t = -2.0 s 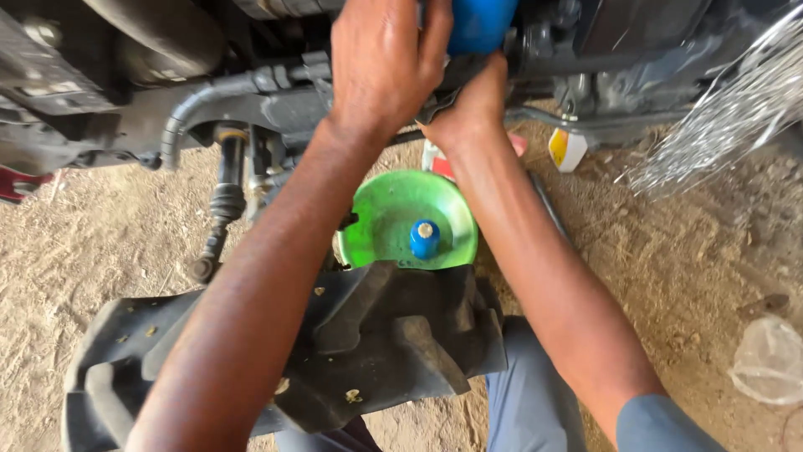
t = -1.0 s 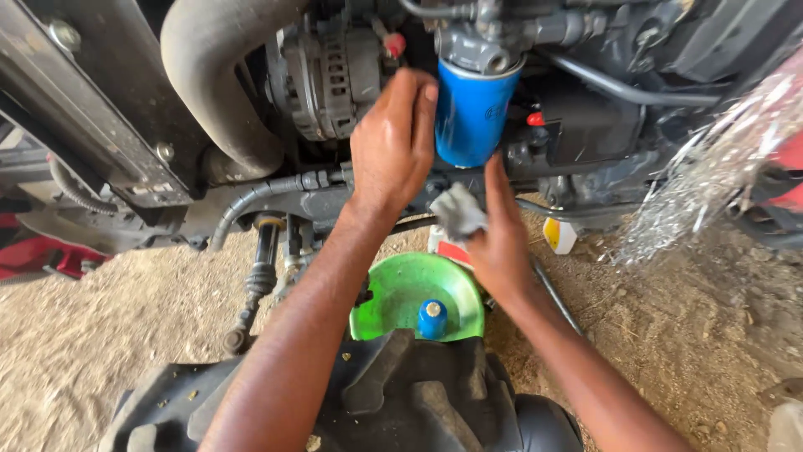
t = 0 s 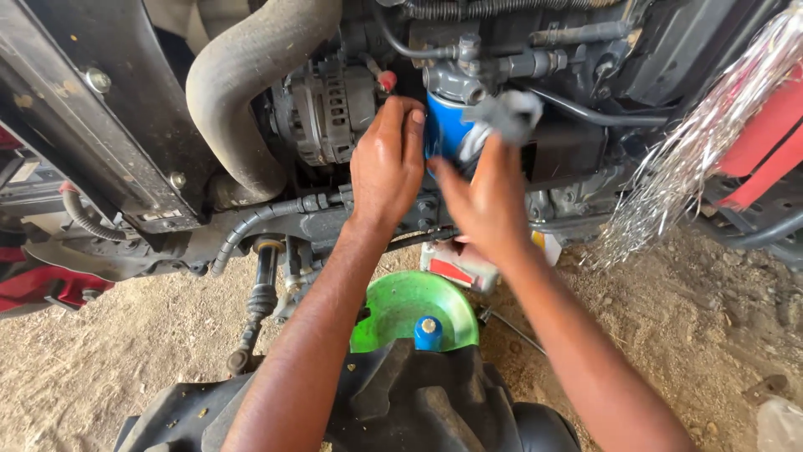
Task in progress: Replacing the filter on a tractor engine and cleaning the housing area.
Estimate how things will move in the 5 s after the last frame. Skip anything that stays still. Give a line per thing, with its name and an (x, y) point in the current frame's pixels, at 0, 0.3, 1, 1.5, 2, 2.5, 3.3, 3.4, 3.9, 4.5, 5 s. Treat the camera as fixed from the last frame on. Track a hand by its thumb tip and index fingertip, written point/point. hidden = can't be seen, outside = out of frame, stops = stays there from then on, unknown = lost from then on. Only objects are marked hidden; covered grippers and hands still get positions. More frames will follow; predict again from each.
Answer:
grey cloth rag: (504, 119) (501, 101) (402, 120) (464, 83) (432, 263) (520, 261) (494, 205) (530, 200) (490, 219) (519, 186) (461, 170)
left hand: (418, 113)/(417, 115) (410, 110)/(409, 107) (367, 100)/(369, 88) (357, 105)/(358, 93) (373, 103)/(376, 99) (509, 228)/(489, 229) (476, 118)/(507, 136) (523, 180)/(519, 161) (486, 165)/(503, 131) (434, 104)/(457, 104) (386, 91)/(404, 100)
right hand: (440, 153)/(483, 121) (475, 144)/(492, 104) (424, 132)/(422, 99) (422, 111)/(399, 72) (447, 251)/(434, 228) (537, 215)/(538, 200) (550, 203)/(556, 217) (577, 183)/(583, 198) (578, 230)/(582, 235) (483, 153)/(489, 133) (439, 124)/(465, 98)

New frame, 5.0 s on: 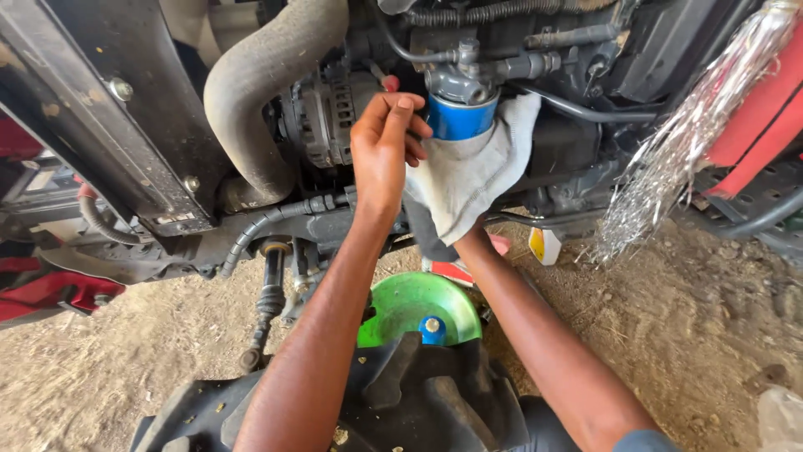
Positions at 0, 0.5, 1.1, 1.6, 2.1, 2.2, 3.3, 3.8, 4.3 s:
grey cloth rag: (470, 173) (480, 145) (486, 153) (483, 138) (484, 153) (483, 169) (460, 222) (434, 224) (425, 238)
left hand: (400, 99)/(417, 106) (410, 100)/(428, 109) (413, 103)/(429, 113) (411, 105)/(425, 112) (408, 104)/(422, 110) (416, 105)/(428, 114) (433, 122)/(440, 129) (438, 131)/(445, 135) (439, 134)/(442, 142)
right hand: (449, 129)/(473, 103) (464, 127)/(439, 125) (470, 176)/(449, 167) (504, 248)/(488, 234) (493, 224)/(482, 207) (480, 205)/(469, 187) (498, 195)/(469, 177) (487, 145)/(458, 137) (466, 166)/(452, 152)

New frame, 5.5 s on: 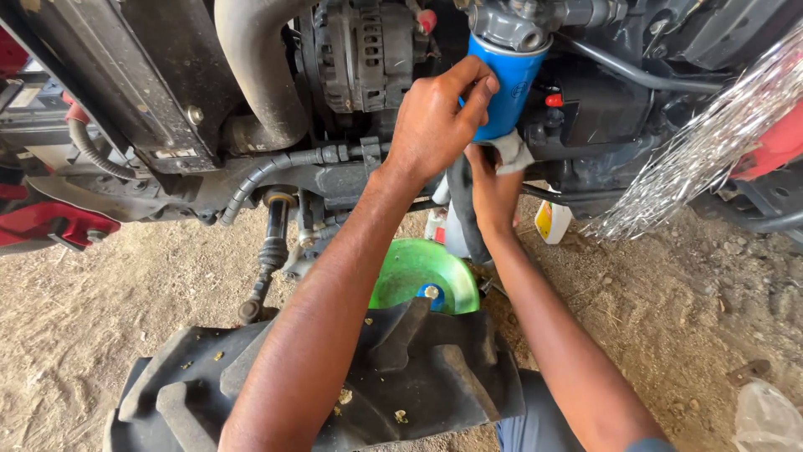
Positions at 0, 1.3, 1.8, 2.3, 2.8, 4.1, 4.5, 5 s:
grey cloth rag: (474, 188) (512, 144) (526, 181) (448, 247) (445, 245) (454, 237) (456, 244) (497, 237)
blue filter with white cap: (430, 296) (430, 296) (430, 296) (430, 296) (450, 298) (455, 292) (445, 303) (443, 298)
left hand: (493, 81)/(489, 89) (473, 74)/(473, 82) (518, 213)/(503, 184) (445, 199)/(440, 199) (446, 202)/(449, 185) (446, 198)/(448, 183) (452, 202)/(457, 190) (516, 232)/(499, 212)
right hand: (467, 148)/(476, 141) (455, 122)/(508, 105) (548, 169)/(543, 163) (453, 317)/(454, 289) (449, 307)/(442, 284) (452, 283)/(465, 261) (445, 309)/(445, 274) (521, 218)/(489, 218)

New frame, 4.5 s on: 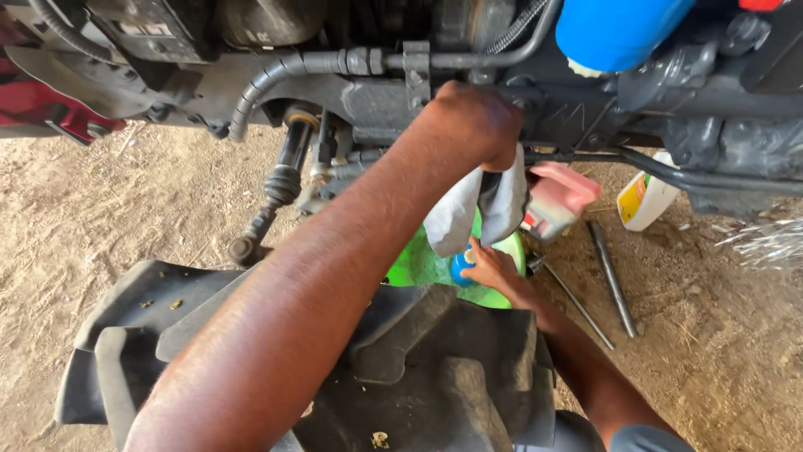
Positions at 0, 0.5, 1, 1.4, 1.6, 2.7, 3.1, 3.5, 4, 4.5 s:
grey cloth rag: (474, 207) (531, 209) (590, 199) (603, 204) (663, 215) (617, 201) (624, 201) (631, 215) (600, 272) (550, 364)
left hand: (479, 151)/(493, 136) (555, 208)/(541, 175) (618, 225)/(604, 161) (582, 184)/(621, 159) (645, 199)/(656, 161) (573, 247)/(567, 229) (596, 274)/(584, 253) (605, 316)/(592, 299) (625, 298)/(604, 285) (545, 337)/(543, 339)
right hand: (462, 274)/(472, 235) (573, 189)/(529, 181) (611, 168)/(581, 159) (630, 241)/(617, 224) (634, 252)/(616, 223) (618, 178)/(608, 161) (618, 171)/(620, 166) (608, 184)/(624, 189) (616, 254)/(595, 244) (564, 308)/(559, 307)

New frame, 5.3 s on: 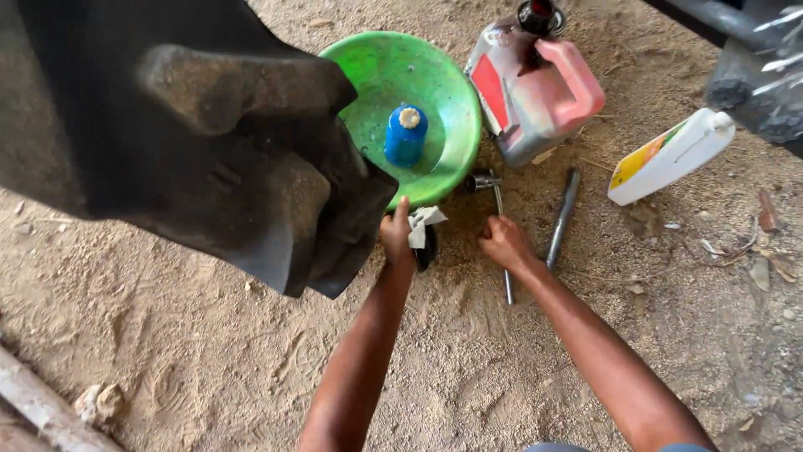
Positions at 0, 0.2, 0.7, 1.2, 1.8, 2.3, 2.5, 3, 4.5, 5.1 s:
grey cloth rag: (424, 234) (422, 231) (431, 232) (439, 255) (424, 251) (442, 256) (450, 269) (464, 227) (504, 297) (466, 343)
green plastic basin: (399, 119) (401, 118) (415, 123) (416, 122) (416, 122) (416, 122) (416, 122) (416, 122) (519, 126) (504, 301)
blue filter with white cap: (405, 136) (405, 136) (405, 136) (405, 136) (405, 136) (405, 136) (405, 136) (405, 136) (570, 156) (555, 331)
small metal washer ring: hidden (497, 222) (501, 178) (449, 150) (449, 150) (449, 150) (449, 150) (459, 179) hidden hidden
left hand: (402, 198)/(408, 205) (404, 197)/(409, 202) (411, 199)/(416, 213) (434, 220)/(437, 226) (416, 223)/(420, 219) (441, 224)/(446, 226) (444, 229)/(455, 217) (453, 182)/(448, 181) (591, 215)/(587, 197) (543, 367)/(559, 355)
right hand: (488, 240)/(491, 236) (497, 220)/(504, 218) (510, 177)/(512, 172) (451, 149)/(451, 136) (446, 144)/(442, 144) (453, 149)/(445, 146) (455, 146)/(449, 135) (464, 177)/(462, 174) (595, 206)/(593, 183) (572, 373)/(563, 355)

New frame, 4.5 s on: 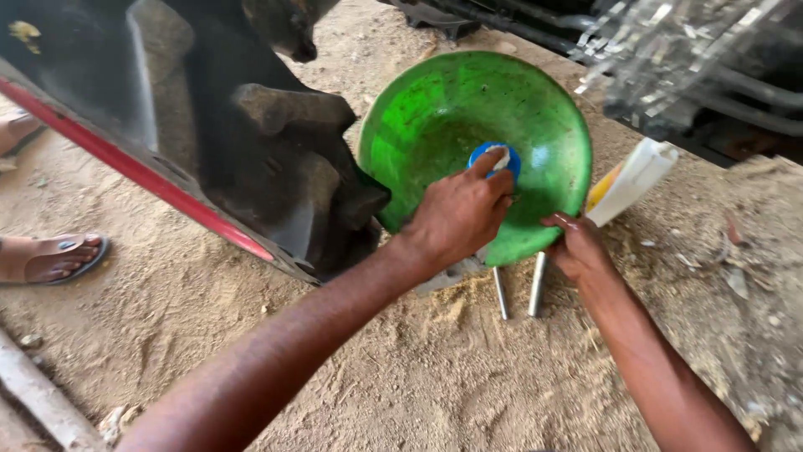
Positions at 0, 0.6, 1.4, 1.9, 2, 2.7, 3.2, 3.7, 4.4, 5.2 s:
grey cloth rag: (452, 271) (435, 330) (412, 320) (402, 328) (392, 337) (372, 361) (362, 382) (358, 396) (365, 351) (369, 356)
green plastic basin: (474, 157) (478, 307) (417, 304) (411, 297) stops
blue filter with white cap: (494, 164) (511, 317) (436, 318) stops
small metal washer ring: hidden hidden hidden (445, 260) (442, 259) (417, 256) (401, 287) hidden hidden hidden
small dark drain plug: hidden hidden (431, 205) (431, 205) (431, 205) (431, 205) (431, 205) (442, 191) (432, 276) (430, 277)
left hand: (507, 202)/(503, 189) (501, 345)/(515, 336) (435, 273)/(432, 269) (427, 283)/(422, 277) (418, 294)/(416, 290) (401, 332)/(403, 320) (392, 347)/(400, 340) (394, 348)/(405, 348) (392, 320)/(404, 310) (395, 324)/(404, 315)
right hand: (545, 218)/(543, 201) (547, 374)/(542, 363) (493, 342)/(489, 344) (453, 261)/(450, 263) (442, 272)/(442, 273) (423, 259)/(422, 260) (435, 205)/(440, 201) (446, 196)/(448, 192) (446, 279)/(434, 273) (432, 287)/(432, 273)

